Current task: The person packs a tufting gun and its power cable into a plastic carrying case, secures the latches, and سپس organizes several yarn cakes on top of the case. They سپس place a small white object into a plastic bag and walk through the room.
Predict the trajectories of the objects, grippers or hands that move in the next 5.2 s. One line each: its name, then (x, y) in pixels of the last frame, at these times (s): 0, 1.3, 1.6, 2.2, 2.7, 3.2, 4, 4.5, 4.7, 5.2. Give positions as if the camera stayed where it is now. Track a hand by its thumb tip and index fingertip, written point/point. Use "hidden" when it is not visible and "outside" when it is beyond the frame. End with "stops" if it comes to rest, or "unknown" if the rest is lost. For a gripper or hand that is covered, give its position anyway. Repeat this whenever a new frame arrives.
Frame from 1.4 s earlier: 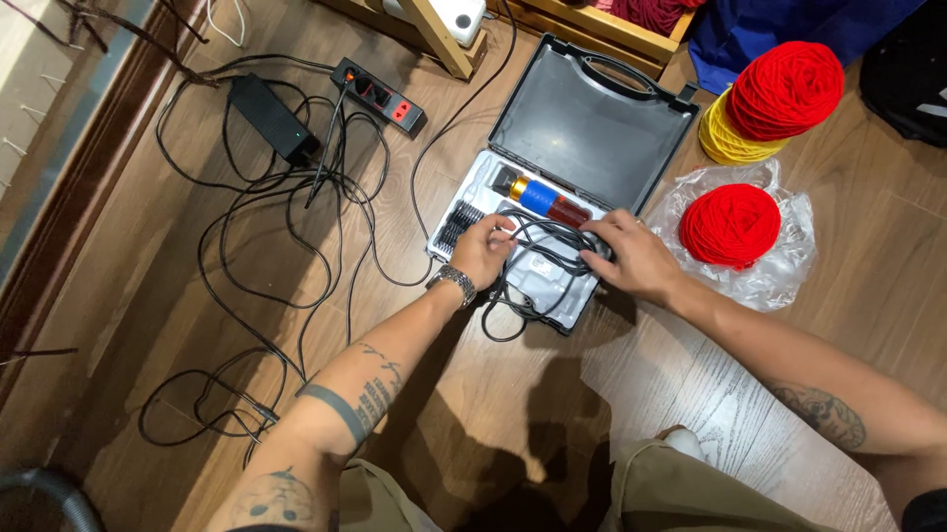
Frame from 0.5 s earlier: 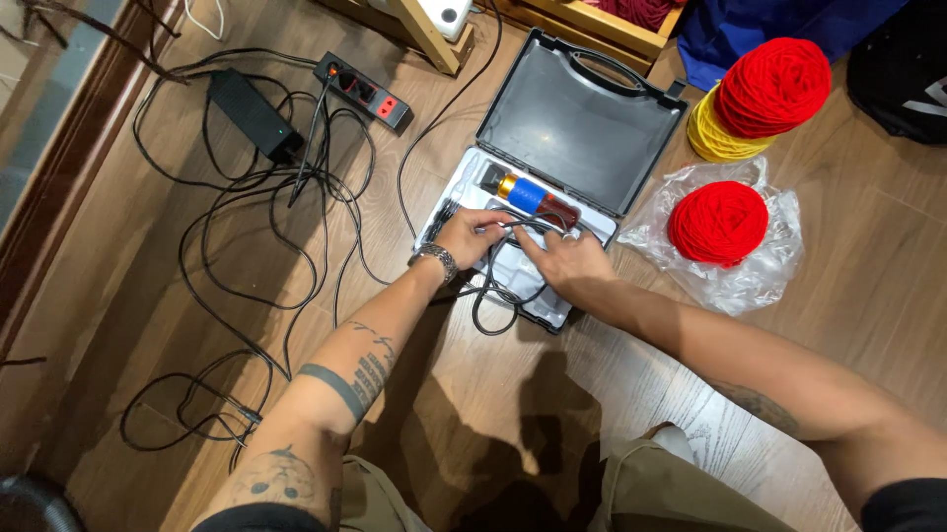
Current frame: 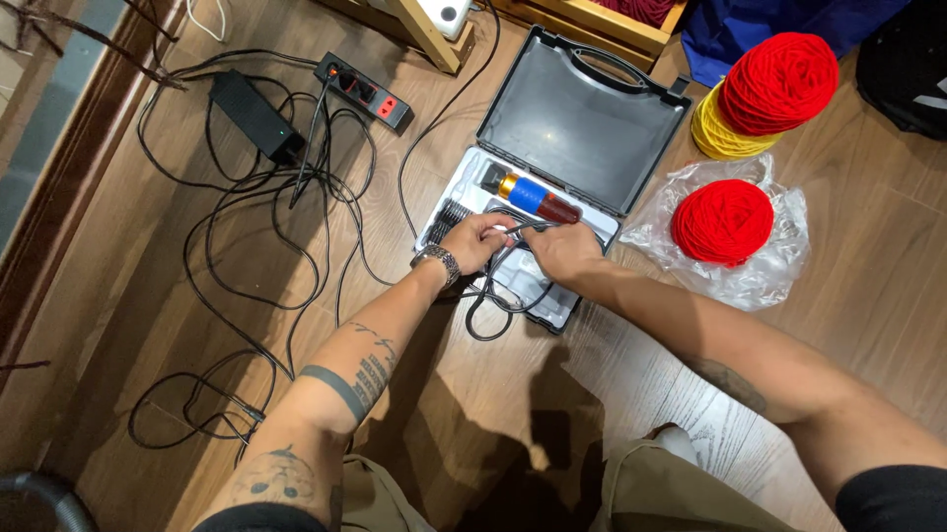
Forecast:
black power cable with plug adapter: (511, 259) (549, 247) (552, 253) (549, 245) (548, 244) (542, 247) (547, 243) (538, 239) (537, 241) (545, 241)
left hand: (501, 239)/(516, 227) (486, 222)/(492, 215) (488, 222)/(491, 217) (507, 226)/(506, 224) (511, 231)/(506, 230) (511, 234)/(507, 233) (517, 242)/(511, 238) (515, 232)/(506, 231) (519, 226)/(516, 229) (502, 218)/(504, 223)
right hand: (546, 246)/(534, 231) (657, 265)/(641, 251) (651, 347)/(652, 356) (625, 296)/(633, 288) (606, 294)/(587, 307) (570, 288)/(583, 269) (599, 281)/(590, 229) (578, 239)/(573, 221) (568, 245)/(565, 212) (584, 245)/(573, 217)

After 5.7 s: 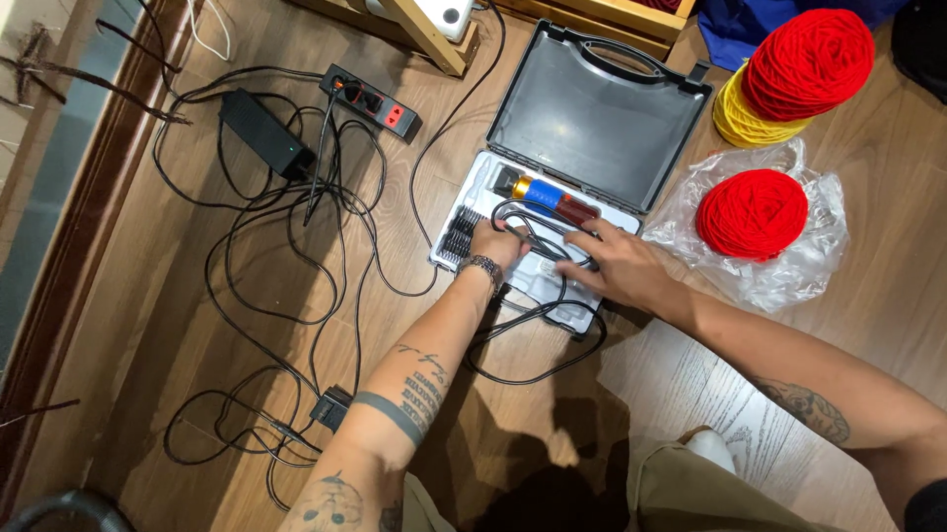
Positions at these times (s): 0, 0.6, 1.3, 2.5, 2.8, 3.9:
black power cable with plug adapter: (545, 242) (546, 250) (552, 261) (550, 250) (554, 254) (569, 255)
left hand: (524, 231)/(510, 230) (507, 233)/(508, 203) (520, 228)/(530, 219) (507, 217)/(525, 212) (523, 236)/(525, 219) (557, 266)/(556, 234)
right hand: (565, 264)/(565, 237) (601, 263)/(565, 227) (593, 262)/(570, 240) (602, 263)/(584, 240) (586, 270)/(579, 247) (644, 296)/(634, 296)

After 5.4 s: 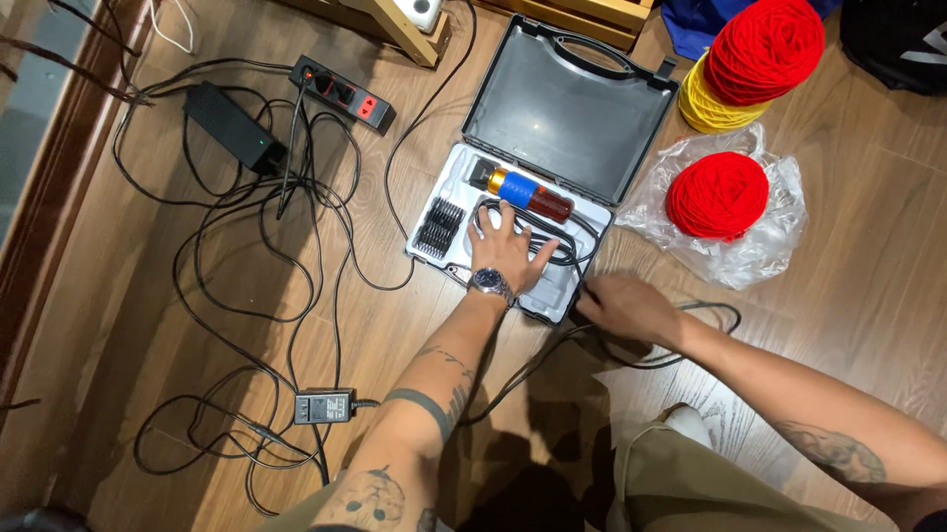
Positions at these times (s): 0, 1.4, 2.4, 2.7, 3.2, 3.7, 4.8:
black power cable with plug adapter: (556, 248) (561, 250) (562, 244) (559, 243) (552, 245) (539, 244) (538, 236)
left hand: (556, 243)/(524, 232) (562, 247)/(527, 228) (552, 235)/(533, 232) (545, 233)/(530, 233) (544, 243)/(531, 239) (472, 185)/(519, 204) (484, 204)/(500, 217)
right hand: (579, 300)/(600, 306) (639, 383)/(641, 353) (648, 229)/(718, 187) (684, 212)/(661, 162) (586, 272)/(601, 247) (550, 207)/(560, 203) (592, 276)/(582, 230)

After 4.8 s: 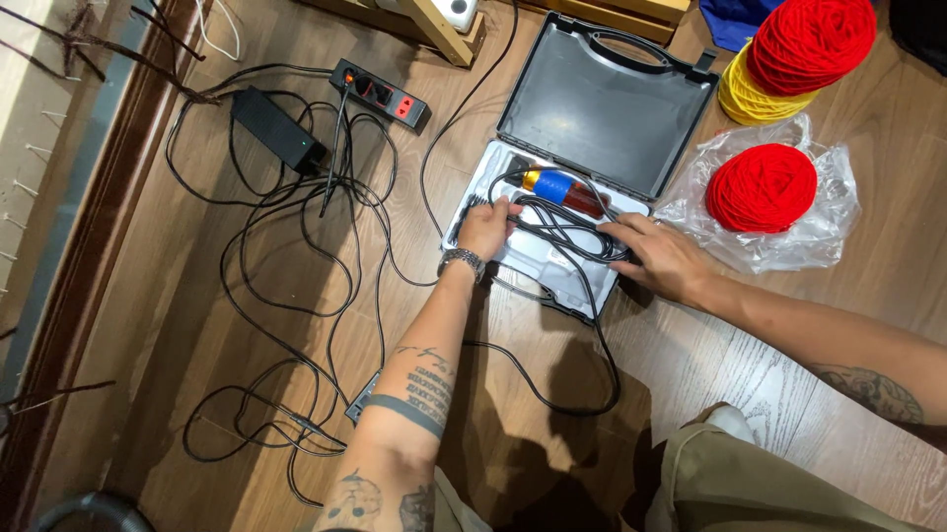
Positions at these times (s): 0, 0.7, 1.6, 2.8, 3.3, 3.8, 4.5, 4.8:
left hand: (505, 201)/(520, 214) (515, 267)/(533, 265) (529, 235)/(513, 236) (506, 226)/(510, 227) (558, 263)/(561, 227) (566, 252)/(555, 229) (565, 281)/(556, 265) (538, 254)/(539, 252)
right hand: (614, 268)/(603, 224) (616, 266)/(601, 221) (594, 265)/(587, 240) (594, 258)/(580, 250) (587, 269)/(577, 264) (651, 287)/(611, 272) (594, 238)/(606, 245) (596, 244)/(591, 218)

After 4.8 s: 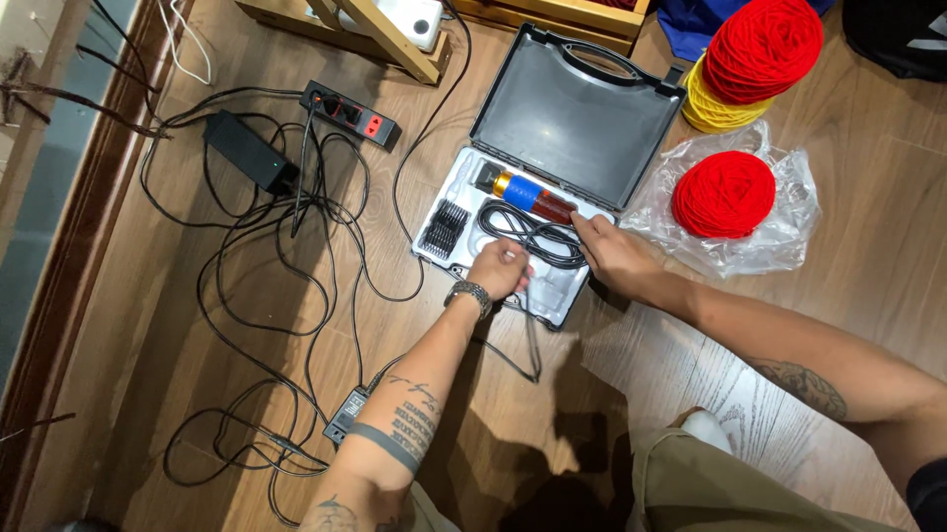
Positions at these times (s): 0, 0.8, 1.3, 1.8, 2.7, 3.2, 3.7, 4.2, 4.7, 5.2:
left hand: (524, 258)/(526, 256) (496, 217)/(499, 209) (485, 225)/(489, 222) (502, 247)/(502, 241) (458, 326)/(448, 319) (518, 261)/(520, 233) (512, 251)/(510, 223) (443, 368)/(427, 337) (537, 289)/(518, 301) (550, 299)/(523, 307)
right hand: (580, 247)/(575, 222) (530, 296)/(563, 232) (555, 266)/(545, 245) (549, 313)/(547, 253) (560, 294)/(565, 252) (559, 289)/(568, 258) (557, 292)/(573, 253) (553, 272)/(571, 270) stops

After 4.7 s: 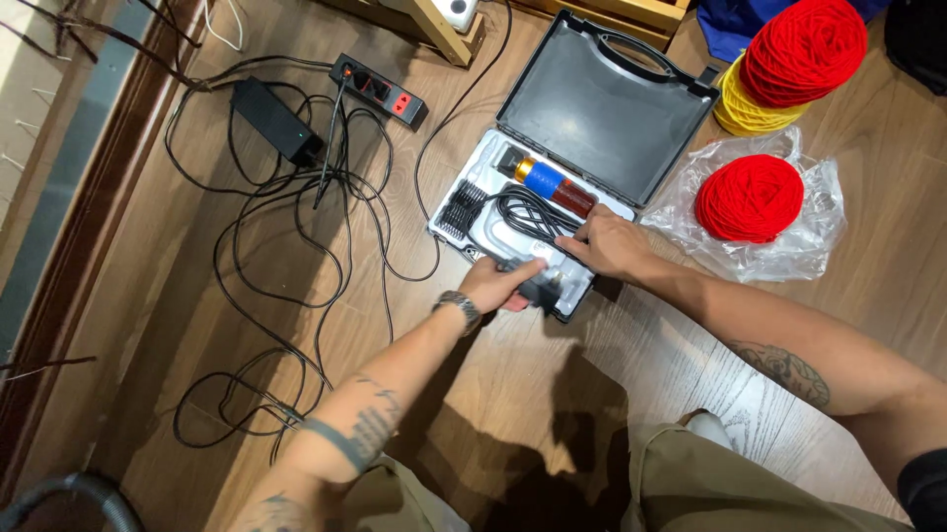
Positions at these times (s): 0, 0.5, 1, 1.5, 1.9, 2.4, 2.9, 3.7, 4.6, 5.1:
left hand: (541, 262)/(521, 275) (554, 273)/(526, 281) (546, 266)/(485, 244) (505, 249)/(477, 220) (488, 236)/(477, 208) (481, 232)/(477, 195) (496, 220)/(502, 206) (501, 203)/(500, 203) (496, 216)/(506, 217) (490, 208)/(503, 195)
right hand: (562, 239)/(579, 250) (562, 242)/(578, 251) (567, 250)/(576, 237) (566, 250)/(579, 240) (564, 254)/(573, 239) (566, 259)/(576, 238) (563, 261)/(578, 241) (564, 253)/(552, 213) (587, 280)/(562, 219) (582, 268)/(569, 227)

